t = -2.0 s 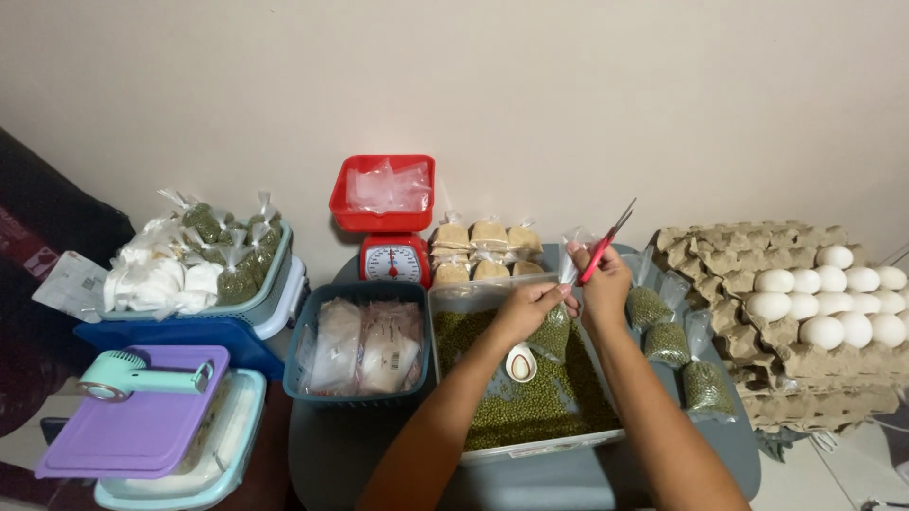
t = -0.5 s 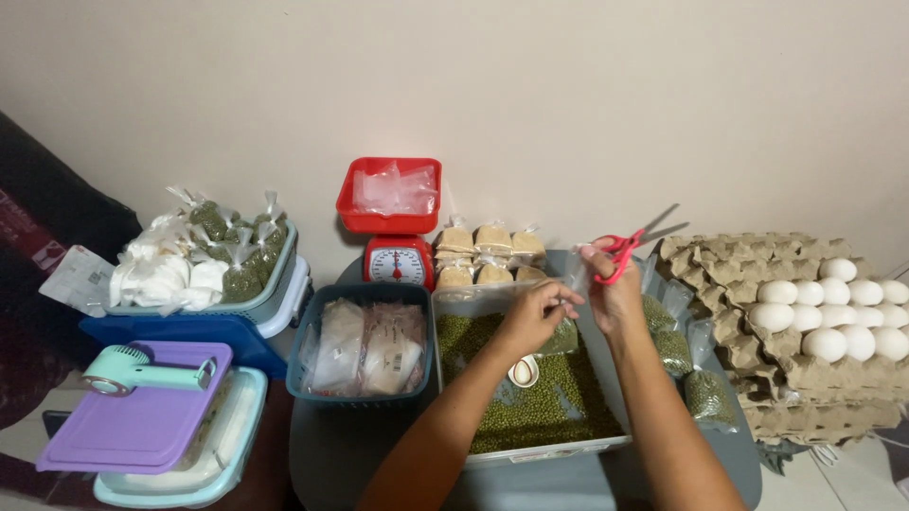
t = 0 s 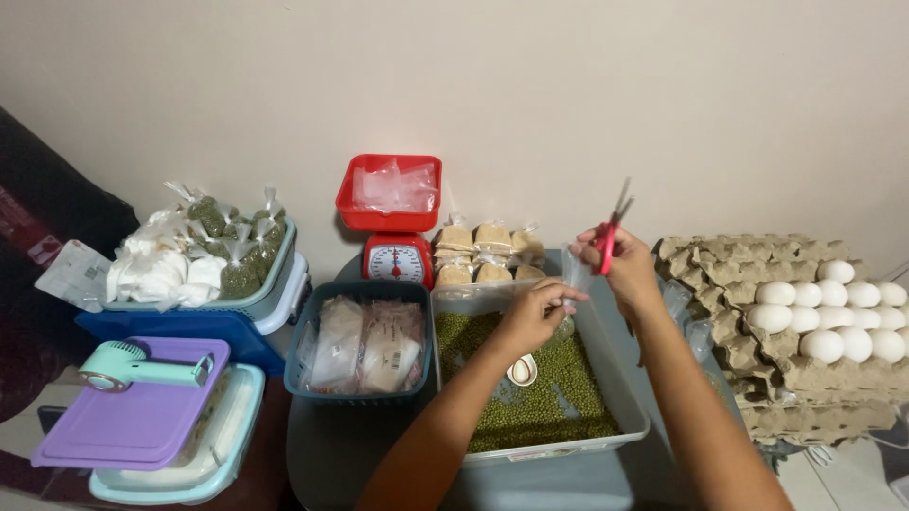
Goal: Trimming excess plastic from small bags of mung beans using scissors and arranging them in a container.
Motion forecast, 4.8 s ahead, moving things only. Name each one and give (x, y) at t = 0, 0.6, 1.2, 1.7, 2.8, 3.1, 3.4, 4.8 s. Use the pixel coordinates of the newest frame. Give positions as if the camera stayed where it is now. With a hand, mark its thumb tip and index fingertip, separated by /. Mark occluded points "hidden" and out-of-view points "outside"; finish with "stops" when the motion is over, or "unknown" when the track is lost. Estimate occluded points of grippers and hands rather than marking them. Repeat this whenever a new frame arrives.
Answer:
red-handled scissors: (612, 231) (635, 277) (611, 298) (603, 297) (607, 300) (603, 297) (583, 291) (560, 295)
small bag of mung beans: (560, 326) (554, 324) (557, 338) (556, 343) (562, 338) (558, 327) (549, 309) (539, 296)
clear plastic offcut: hidden hidden hidden hidden hidden (552, 242) (518, 230) (441, 185)
left hand: (573, 309)/(585, 300) (552, 296)/(573, 272) (566, 320)/(576, 277) (573, 320)/(581, 277) (577, 320)/(586, 273) (571, 306)/(571, 253) (549, 286)/(529, 239) (454, 193)/(449, 187)
right hand: (568, 250)/(579, 236) (615, 298)/(630, 295) (611, 326)/(624, 321) (614, 322)/(620, 318) (611, 329)/(629, 325) (599, 322)/(617, 309) (546, 294)/(557, 275) (533, 318)/(556, 289)

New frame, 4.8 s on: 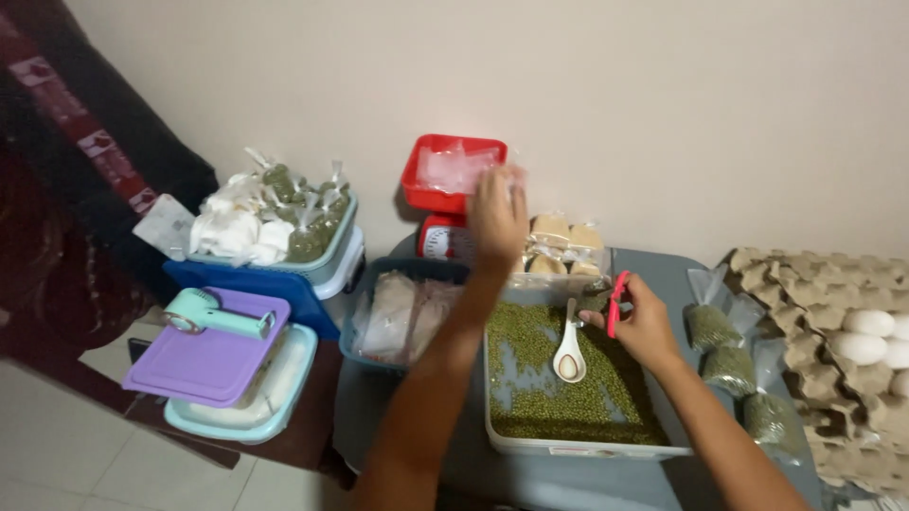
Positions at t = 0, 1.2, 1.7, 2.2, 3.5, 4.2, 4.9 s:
red-handled scissors: (616, 298) (632, 287) (628, 289) (637, 288) (625, 296) (626, 300) (624, 304)
small bag of mung beans: (594, 297) (604, 291) (601, 287) (540, 199) (291, 177) (297, 187) (298, 189)
clear plastic offcut: (508, 173) (458, 164) (458, 164) hidden hidden hidden hidden
left hand: (520, 183)/(516, 176) (618, 281)/(597, 256) (618, 290)/(600, 268) (561, 195)/(544, 168) (295, 164)/(280, 164) (304, 180)/(280, 184) (274, 164)/(265, 177)
right hand: (585, 319)/(613, 292) (593, 309)/(623, 281) (586, 312)/(621, 281) (601, 296)/(625, 264) (597, 309)/(605, 286) (602, 316)/(607, 288) (602, 316)/(605, 289)

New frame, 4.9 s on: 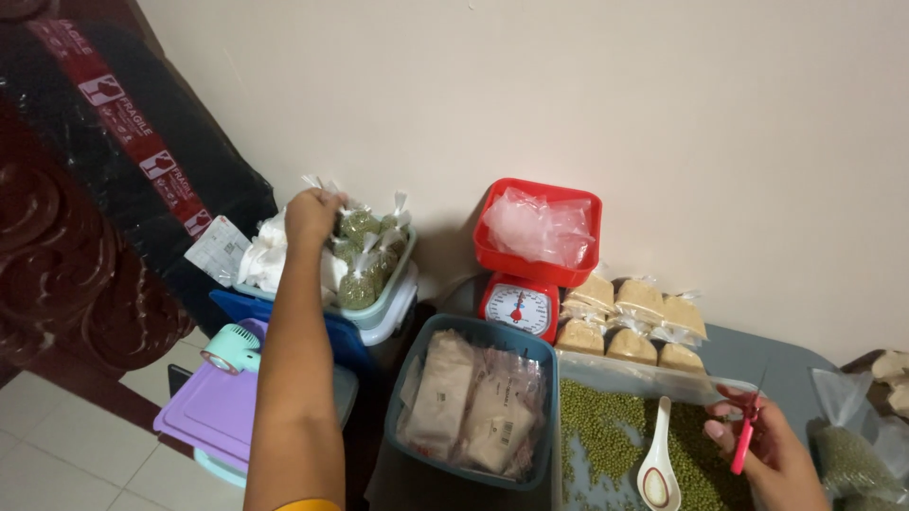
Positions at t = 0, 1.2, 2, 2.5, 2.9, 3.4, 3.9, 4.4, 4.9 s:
red-handled scissors: (748, 422) (901, 438) (900, 420) (779, 394) (824, 373) (829, 382) (856, 384) (874, 390) (847, 388)
small bag of mung beans: (852, 463) (858, 462) (822, 393) (686, 409) (704, 445) (707, 454) (719, 437) (723, 455) (715, 449)
left hand: (344, 195)/(333, 209) (710, 334)/(722, 320) (734, 396)/(724, 389) (703, 363)/(710, 365) (759, 414)/(752, 422) (756, 426)/(744, 432) (740, 412)/(720, 375) (751, 432)/(783, 424) (734, 423)/(771, 402)
right hand: (717, 431)/(721, 393) (869, 461)/outside (814, 423)/(873, 423) (710, 399)/(756, 383) (750, 364)/(780, 370) (754, 373)/(790, 378) (764, 370)/(795, 373) (778, 369)/(807, 374) (794, 383)/(802, 372)

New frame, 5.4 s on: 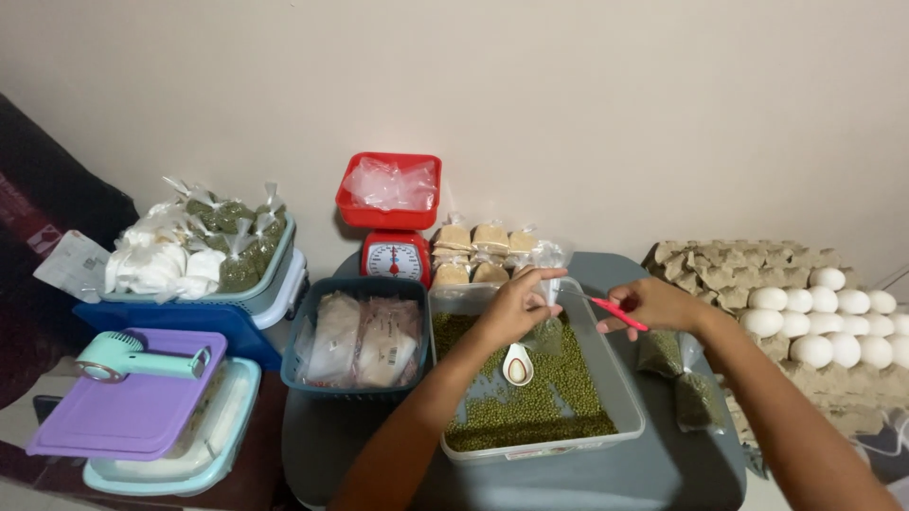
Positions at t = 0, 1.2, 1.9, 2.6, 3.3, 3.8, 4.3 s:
red-handled scissors: (609, 308) (595, 299) (593, 302) (581, 291) (536, 285) (540, 284) (549, 280)
small bag of mung beans: (543, 335) (549, 342) (539, 343) (527, 295) (512, 290) (516, 290) (521, 287)
clear plastic offcut: hidden hidden hidden (509, 230) (408, 158) (398, 171) (387, 182)
left hand: (551, 313)/(565, 274) (560, 325)/(571, 272) (555, 327)/(569, 273) (527, 276)/(527, 214) (406, 162)/(408, 158) (406, 169)/(401, 166) (522, 279)/(514, 256)
right hand: (602, 333)/(620, 326) (596, 328)/(617, 321) (587, 329)/(614, 324) (549, 311)/(553, 273) (506, 311)/(522, 285) (511, 309)/(527, 286) (523, 297)/(536, 280)

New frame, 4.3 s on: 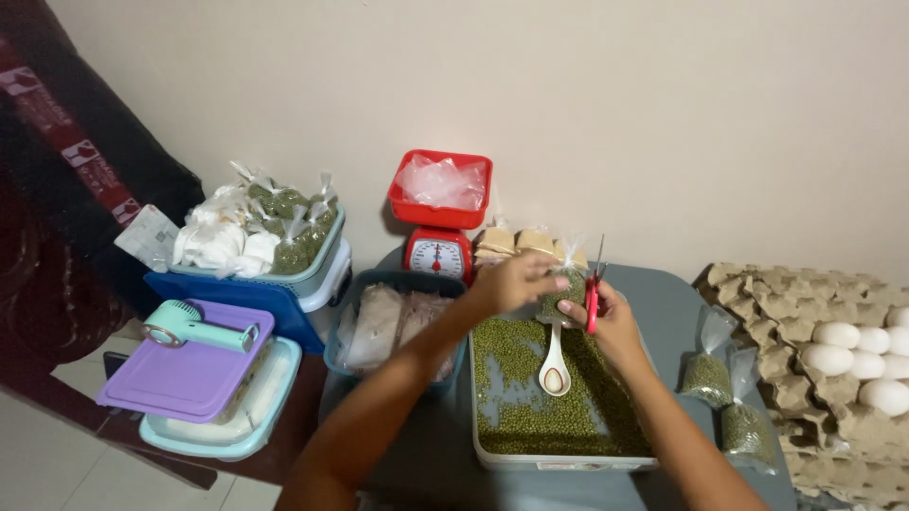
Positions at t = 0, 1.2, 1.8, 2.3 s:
red-handled scissors: (592, 291) (589, 294) (575, 309) (571, 311)
small bag of mung beans: (562, 295) (269, 161) (254, 197) (260, 197)
left hand: (566, 287)/(558, 264) (271, 153)/(252, 140) (250, 189)/(241, 177) (262, 201)/(246, 179)
right hand: (563, 306)/(579, 290) (571, 309)/(569, 302) (563, 327)/(558, 309) (561, 332)/(557, 315)

